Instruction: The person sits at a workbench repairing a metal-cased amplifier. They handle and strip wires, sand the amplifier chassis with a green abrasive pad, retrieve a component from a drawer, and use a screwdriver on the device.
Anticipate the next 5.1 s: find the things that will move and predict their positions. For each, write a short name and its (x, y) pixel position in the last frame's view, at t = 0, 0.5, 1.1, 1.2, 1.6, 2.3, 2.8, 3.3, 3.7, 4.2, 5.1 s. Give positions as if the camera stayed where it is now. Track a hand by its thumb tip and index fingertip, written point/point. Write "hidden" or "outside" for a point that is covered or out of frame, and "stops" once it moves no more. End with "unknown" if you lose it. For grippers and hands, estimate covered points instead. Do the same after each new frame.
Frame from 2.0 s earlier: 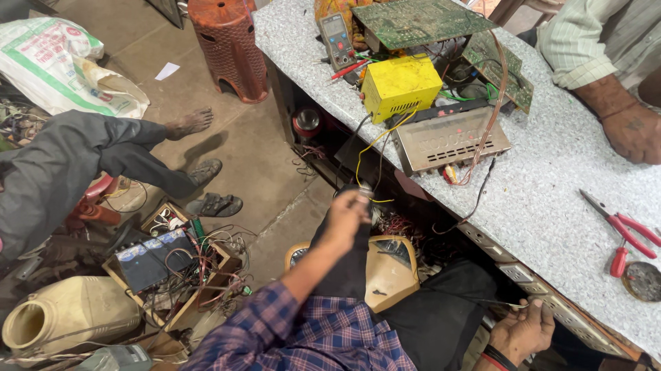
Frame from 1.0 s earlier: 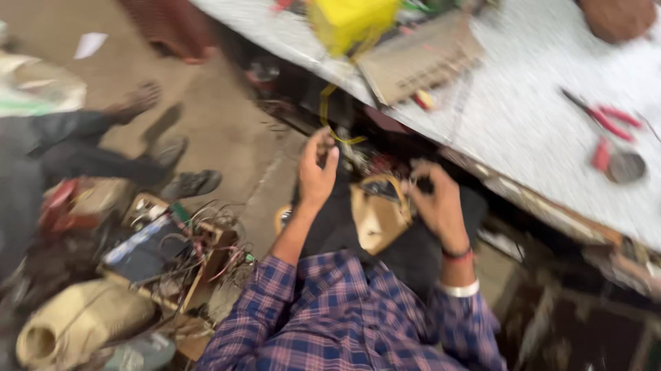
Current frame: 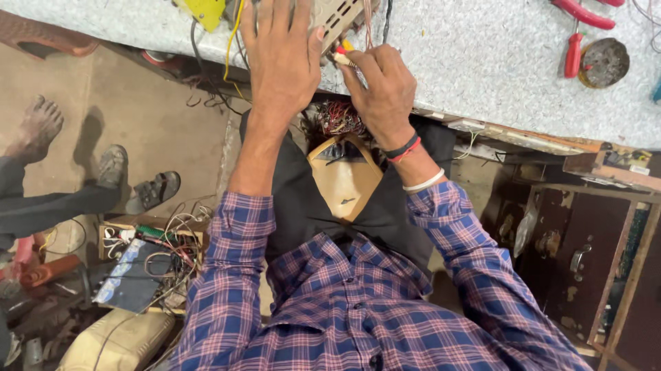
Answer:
metal-cased amplifier: (333, 14) (336, 10) (328, 0) outside outside outside (438, 23) (414, 87) (414, 87) (414, 87) outside
green abrasive pad: hidden hidden hidden hidden hidden hidden (641, 169) (641, 169) (625, 214) (547, 205) (411, 46)
wooden drawer of small parts: (620, 165) (620, 165) (620, 165) (620, 165) (620, 165) (620, 165) (596, 203) (574, 256) (575, 241) (618, 226) (618, 226)
cable with red, yellow and white RCA plugs: (343, 54) (364, 55) (347, 47) (357, 61) (373, 56) (401, 47) stops
left hand: (320, 31)/outside (319, 23)/outside (315, 21)/outside (314, 22)/outside (331, 34)/outside (337, 67)/outside (429, 71)/(401, 6) (630, 256)/(644, 239) (651, 229)/(646, 221) (565, 218)/(572, 211) (364, 21)/outside
right hand: (345, 66)/(351, 55) (370, 62)/(373, 47) (353, 58)/(354, 41) (366, 60)/(365, 45) (350, 67)/(348, 46) (616, 197)/(599, 189) (594, 237)/(582, 227) (573, 297)/(563, 284) (582, 298)/(586, 291) (553, 220)/(584, 201) (409, 42)/(416, 23)

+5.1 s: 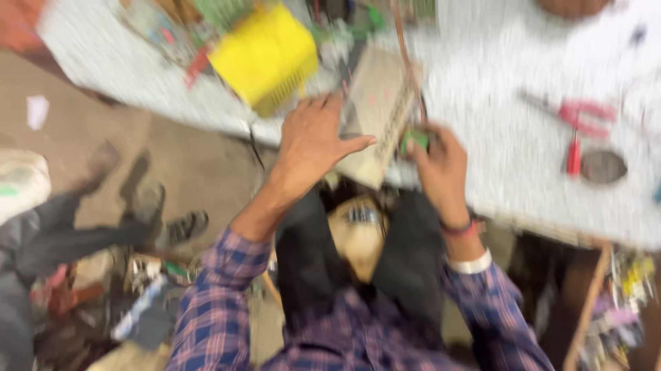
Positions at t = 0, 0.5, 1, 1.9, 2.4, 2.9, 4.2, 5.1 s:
metal-cased amplifier: (377, 111) (369, 107) (369, 107) (369, 107) (372, 123) stops
green abrasive pad: (414, 141) (411, 150) (398, 150) (421, 147) (397, 163) (395, 158) (395, 176) (394, 172)
left hand: (371, 131)/(337, 75) outside outside (384, 161)/(332, 91) (366, 177)/(329, 112) (366, 180)/(328, 113) (374, 186)/(333, 115) (373, 184)/(332, 113)
right hand: (410, 144)/(417, 129) (404, 148)/(410, 135) (389, 132)/(400, 121) (413, 157)/(427, 141) (393, 172)/(400, 159) (397, 170)/(387, 159) (394, 171)/(398, 165) (394, 166)/(403, 165)

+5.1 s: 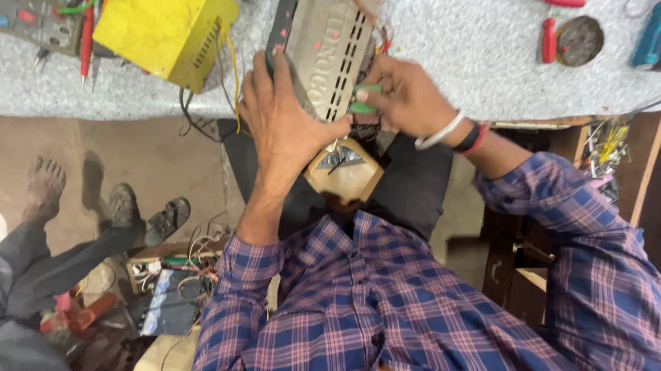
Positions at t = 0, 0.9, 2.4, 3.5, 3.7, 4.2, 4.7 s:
green abrasive pad: (365, 100) (365, 100) (367, 104) (361, 96) (351, 107) (356, 101) (356, 89)
left hand: (346, 121)/(276, 50) (343, 121)/(276, 51) (362, 112)/(269, 39) (351, 121)/(263, 30) (339, 125)/(258, 33) (340, 123)/(258, 32) (340, 118)/(263, 27)
right hand: (363, 94)/(373, 90) (360, 97)/(367, 89) (366, 90)/(365, 92) (356, 88)/(362, 91) (354, 102)/(363, 99) (352, 88)/(360, 89) (349, 78)/(358, 77)

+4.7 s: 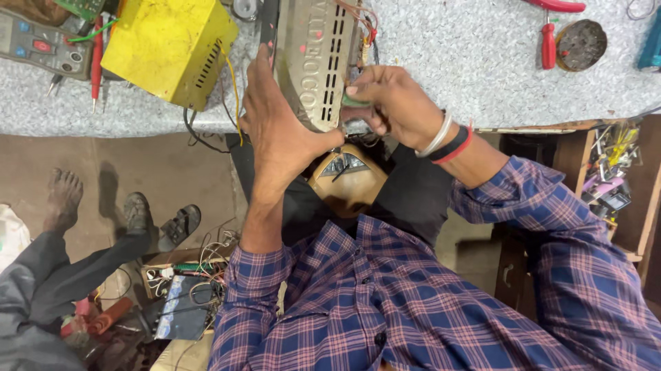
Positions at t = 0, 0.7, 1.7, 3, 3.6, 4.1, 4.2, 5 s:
green abrasive pad: (355, 101) (378, 94) (357, 107) (356, 109) (357, 96) (355, 113) (354, 113) (357, 99)
right hand: (348, 91)/(357, 90) (372, 95)/(374, 82) (350, 96)/(360, 95) (350, 102)/(355, 97) (350, 96)/(356, 86) (353, 101)/(358, 97) (356, 104)/(358, 100) (352, 83)/(353, 78)

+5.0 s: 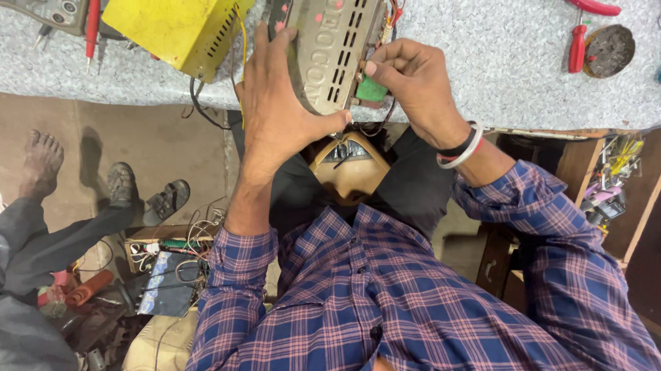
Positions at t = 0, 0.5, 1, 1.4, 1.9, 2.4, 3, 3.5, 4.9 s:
metal-cased amplifier: (330, 49) (321, 41) (323, 18) (329, 11) (334, 13) (330, 23) (329, 36) stops
green abrasive pad: (372, 88) (367, 79) (382, 76) (384, 92) (395, 82) (407, 71) (395, 63) hidden (371, 80)
left hand: (342, 117)/(285, 31) (335, 110)/(274, 29) (340, 111)/(276, 31) (343, 117)/(281, 22) (346, 118)/(284, 24) (351, 112)/(290, 32) (351, 115)/(293, 41) (350, 111)/(294, 41) (352, 107)/(300, 52)
right hand: (369, 70)/(370, 65) (366, 79)/(365, 63) (389, 54)/(389, 47) (394, 68)/(397, 66) (378, 68)/(366, 53) (402, 45)/(410, 49) (386, 72)/(389, 51) (373, 72)/(371, 59) (372, 74)/(374, 66)

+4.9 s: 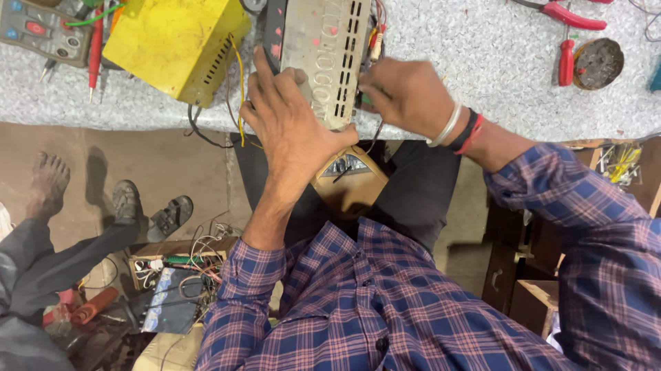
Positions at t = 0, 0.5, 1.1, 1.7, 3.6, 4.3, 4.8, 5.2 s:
metal-cased amplifier: (320, 57) (322, 56) (323, 53) (325, 56) (331, 41) (332, 52) (332, 58) (333, 58)
green abrasive pad: (367, 99) (367, 100) (366, 100) (368, 98) hidden (388, 97) (377, 104) (368, 107)

